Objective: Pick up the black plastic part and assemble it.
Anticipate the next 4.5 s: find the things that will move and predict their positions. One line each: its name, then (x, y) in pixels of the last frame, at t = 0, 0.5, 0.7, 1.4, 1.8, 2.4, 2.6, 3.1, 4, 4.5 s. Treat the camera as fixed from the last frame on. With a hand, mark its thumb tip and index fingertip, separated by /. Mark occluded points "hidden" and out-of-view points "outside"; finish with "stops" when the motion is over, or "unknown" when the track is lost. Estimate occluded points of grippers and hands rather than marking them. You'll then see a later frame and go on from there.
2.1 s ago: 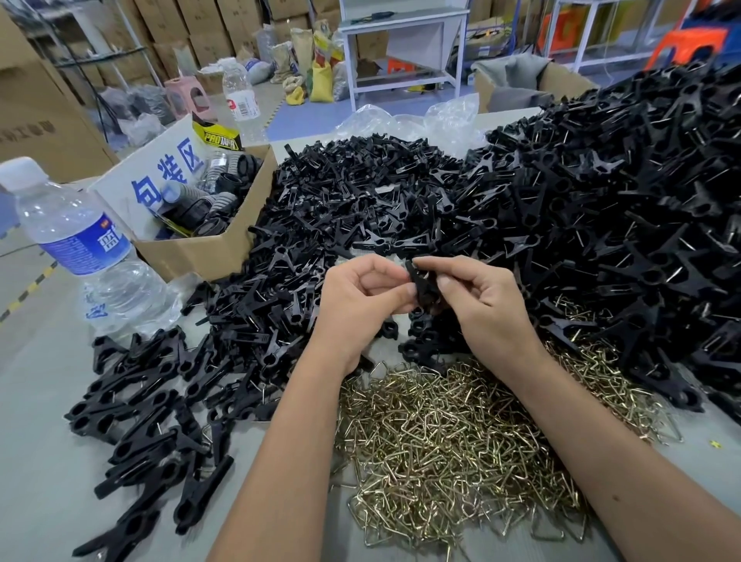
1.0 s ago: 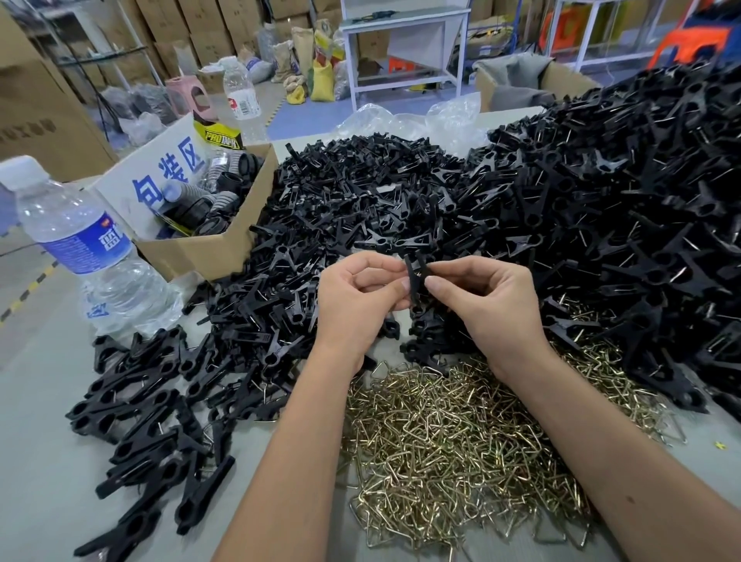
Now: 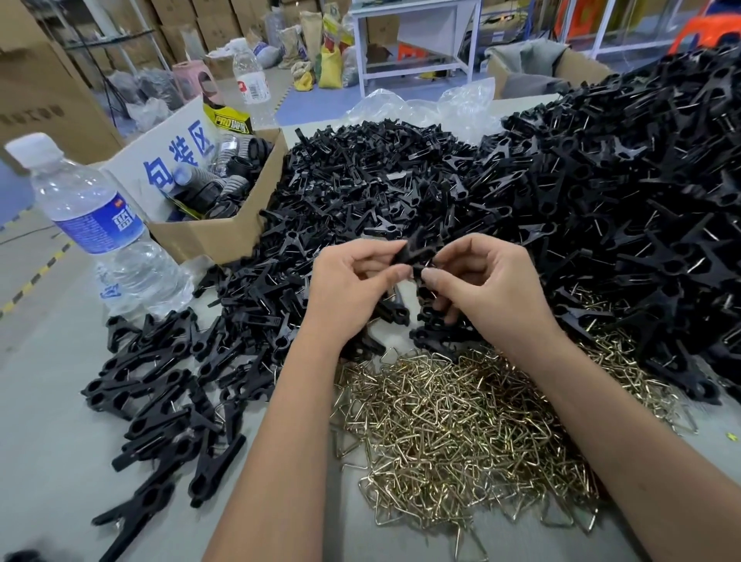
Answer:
black plastic clip: (413, 253) (386, 237) (397, 246) (433, 275) (429, 268) (441, 276) (455, 245) hidden hidden hidden
black plastic clip part: hidden hidden hidden hidden hidden hidden hidden hidden (379, 157) (398, 213)
brass wire spring: hidden (392, 327) (426, 270) (448, 267) (438, 263) hidden hidden hidden hidden hidden
left hand: (404, 274)/(403, 246) (383, 250)/(378, 228) (392, 267)/(388, 238) (425, 295)/(420, 270) (422, 290)/(416, 256) (432, 296)/(385, 271) (408, 274)/(387, 256) (321, 209)/(338, 197) (350, 189)/(338, 194) (332, 177)/(341, 174)
right hand: (424, 275)/(433, 267) (390, 332)/(393, 322) (430, 277)/(429, 270) (443, 269)/(452, 268) (442, 268)/(426, 267) (457, 271)/(431, 265) (470, 244)/(445, 233) (401, 169)/(387, 166) (372, 164)/(375, 169) (391, 222)/(382, 216)

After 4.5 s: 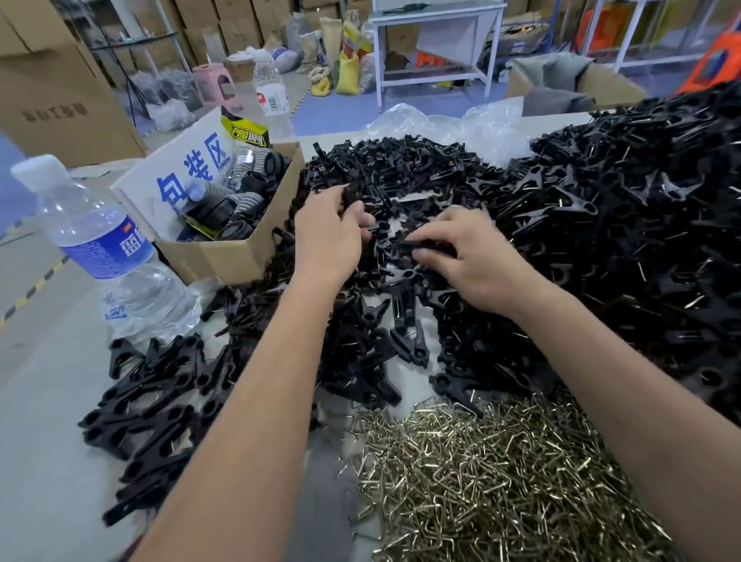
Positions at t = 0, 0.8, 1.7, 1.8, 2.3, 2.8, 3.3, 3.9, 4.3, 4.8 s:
black plastic clip part: (350, 199) (429, 288) (454, 308) (456, 308) (459, 307) (444, 317) (400, 297) (415, 298) (416, 299) (424, 297)
black plastic clip part: (421, 245) (467, 310) (470, 306) (469, 305) (468, 305) hidden hidden hidden hidden hidden
brass wire spring: hidden hidden hidden hidden hidden hidden (430, 417) (461, 344) (448, 354) (454, 373)
left hand: (352, 203)/(362, 200) (433, 303)/(437, 286) (457, 325)/(448, 298) (457, 325)/(448, 298) (458, 333)/(451, 305) (467, 325)/(443, 329) (381, 293)/(384, 284) (389, 299)/(392, 285) (391, 299)/(393, 283) (399, 300)/(398, 282)
right hand: (414, 254)/(404, 247) (478, 318)/(447, 293) (475, 309)/(474, 282) (477, 307)/(476, 280) (468, 315)/(475, 284) (449, 340)/(451, 305) (417, 418)/(432, 418) (464, 333)/(452, 321) (461, 349)/(446, 341) (458, 370)/(454, 365)

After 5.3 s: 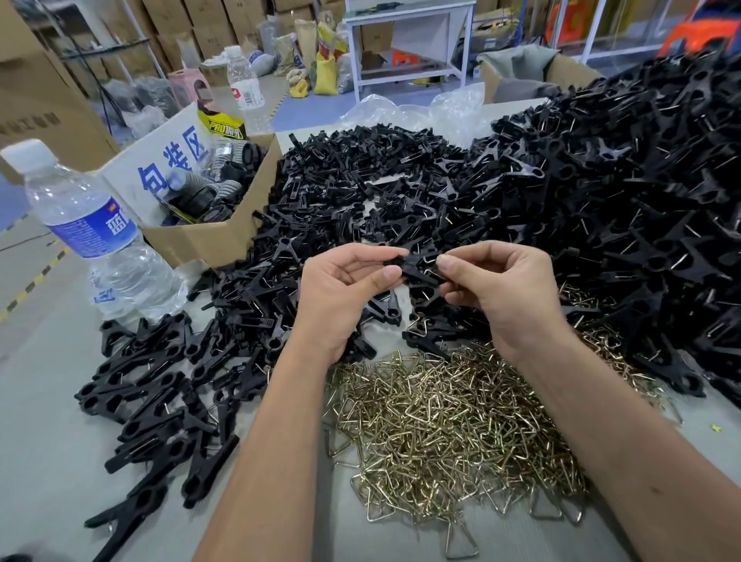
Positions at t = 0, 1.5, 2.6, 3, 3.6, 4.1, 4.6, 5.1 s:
black plastic clip part: (417, 268) (427, 270) (436, 269) (436, 245) hidden hidden hidden hidden
black plastic clip part: hidden hidden hidden hidden hidden (331, 206) (320, 176) (359, 239)
black plastic clip part: hidden hidden hidden hidden hidden hidden (373, 208) (417, 262)
left hand: (401, 274)/(398, 253) (409, 278)/(405, 259) (422, 285)/(409, 264) (414, 265)/(404, 257) (307, 237)/(321, 218) (339, 207)/(326, 205) (313, 154)/(327, 175) (366, 247)/(371, 223)
right hand: (437, 264)/(444, 264) (442, 268)/(450, 268) (456, 258)/(422, 255) (447, 243)/(419, 232) (365, 228)/(359, 218) (364, 219)/(365, 223) (379, 200)/(389, 213) (423, 264)/(412, 256)

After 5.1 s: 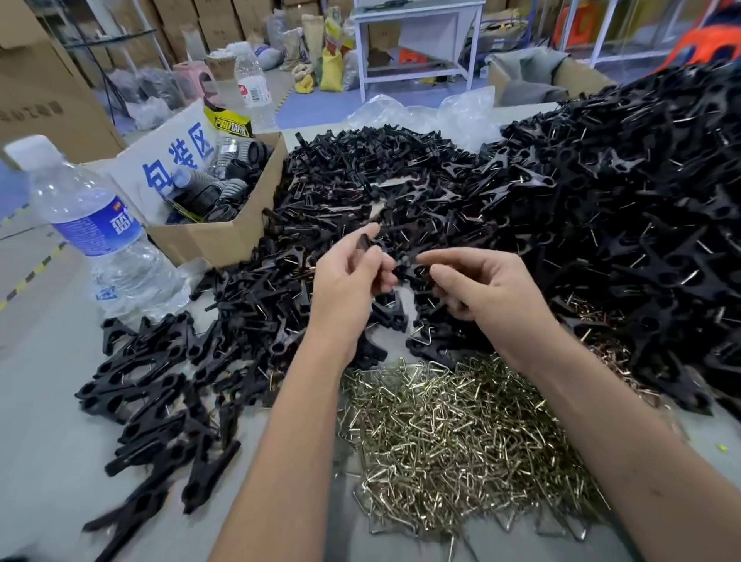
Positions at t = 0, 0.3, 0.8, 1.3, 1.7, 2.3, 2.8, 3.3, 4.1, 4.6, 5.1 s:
black plastic clip part: (366, 245) (391, 246) (423, 266) (428, 265) (429, 269) (439, 277) (392, 242) (405, 256) (431, 278) stops
black plastic clip part: (425, 271) (446, 272) (439, 265) (442, 265) (443, 265) hidden hidden hidden hidden hidden hidden
brass wire spring: hidden hidden hidden hidden hidden hidden (413, 340) (441, 270) (445, 273) (442, 280) (441, 278)
left hand: (372, 253)/(378, 229) (393, 264)/(393, 251) (416, 277)/(414, 270) (419, 278)/(417, 271) (422, 278)/(418, 271) (446, 311)/(432, 272) (384, 262)/(378, 241) (394, 278)/(389, 248) (420, 301)/(418, 270) (423, 309)/(417, 278) (418, 305)/(416, 271)
right hand: (430, 273)/(420, 265) (439, 271)/(443, 263) (440, 274)/(432, 244) (443, 280)/(439, 236) (443, 278)/(441, 236) (439, 277)/(441, 275) (401, 337)/(420, 329) (447, 263)/(443, 272) (451, 265)/(436, 281) (448, 267)/(437, 280) (445, 281)/(427, 291)

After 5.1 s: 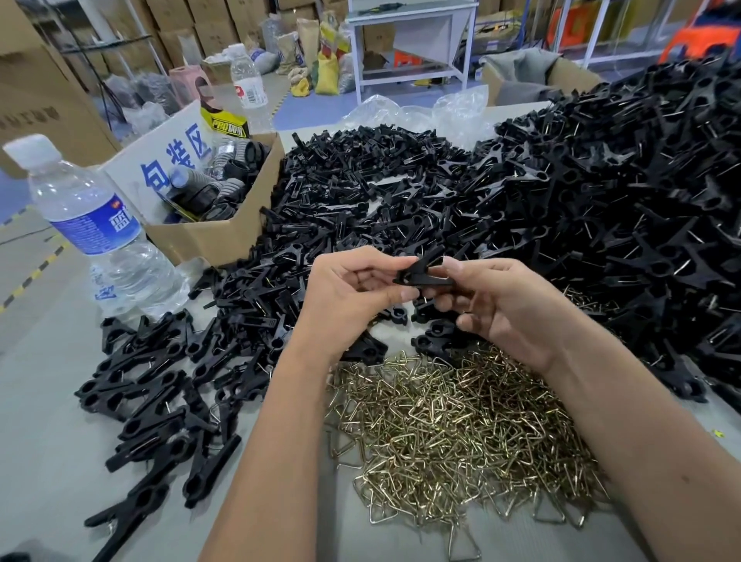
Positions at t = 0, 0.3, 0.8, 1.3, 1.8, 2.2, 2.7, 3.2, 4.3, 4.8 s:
black plastic clip part: hidden hidden hidden hidden (323, 215) (333, 199) (342, 222) (398, 273) (413, 275) (415, 279)
black plastic clip part: hidden hidden hidden hidden hidden (356, 189) (396, 240) (418, 268) (424, 274) (425, 276)
left hand: (415, 298)/(412, 264) (418, 301)/(387, 262) (418, 293)/(386, 270) (292, 239)/(304, 218) (318, 225)/(325, 212) (343, 203)/(327, 214) (354, 217)/(359, 225) (395, 277)/(405, 249) (404, 278)/(408, 265) (407, 275)/(414, 267)
right hand: (441, 272)/(423, 283) (448, 277)/(412, 265) (451, 275)/(427, 261) (413, 167)/(404, 159) (362, 205)/(339, 206) (368, 177)/(356, 180) (393, 246)/(395, 236) (427, 269)/(424, 249) (429, 269)/(424, 257) (427, 268)/(424, 259)

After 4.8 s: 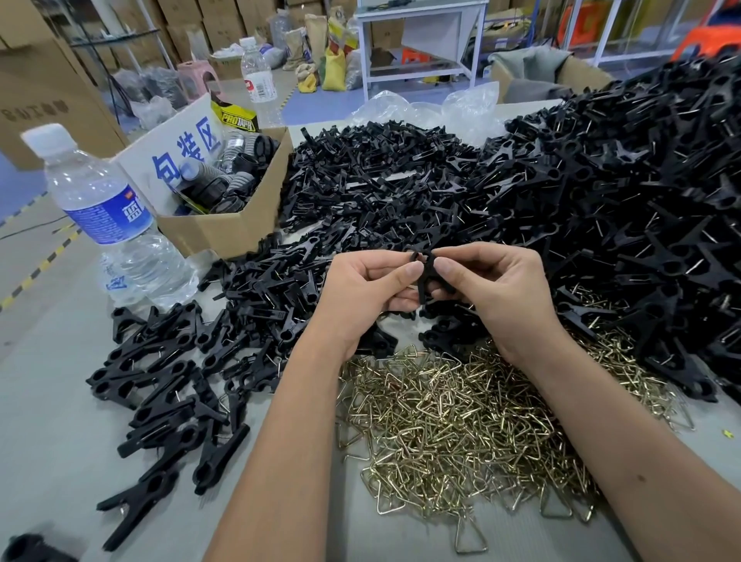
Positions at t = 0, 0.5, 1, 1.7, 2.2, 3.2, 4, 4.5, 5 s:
black plastic clip part: (425, 273) (424, 274) (396, 254) (392, 250) (393, 250) (394, 240) (363, 230) (390, 248) (345, 223)
brass wire spring: hidden hidden hidden (410, 352) (431, 265) (447, 262) (434, 269) (426, 273) hidden
left hand: (417, 270)/(424, 262) (422, 269)/(424, 259) (389, 264)/(378, 247) (386, 257)/(377, 239) (390, 264)/(378, 240) (390, 262)/(377, 236) (365, 242)/(352, 224) (383, 263)/(372, 239) (340, 238)/(330, 218)
right hand: (437, 263)/(434, 254) (437, 265)/(433, 256) (420, 282)/(427, 285) (406, 361)/(386, 339) (437, 268)/(430, 250) (449, 253)/(452, 259) (384, 331)/(377, 332) (428, 275)/(430, 261) (385, 341)/(385, 335)

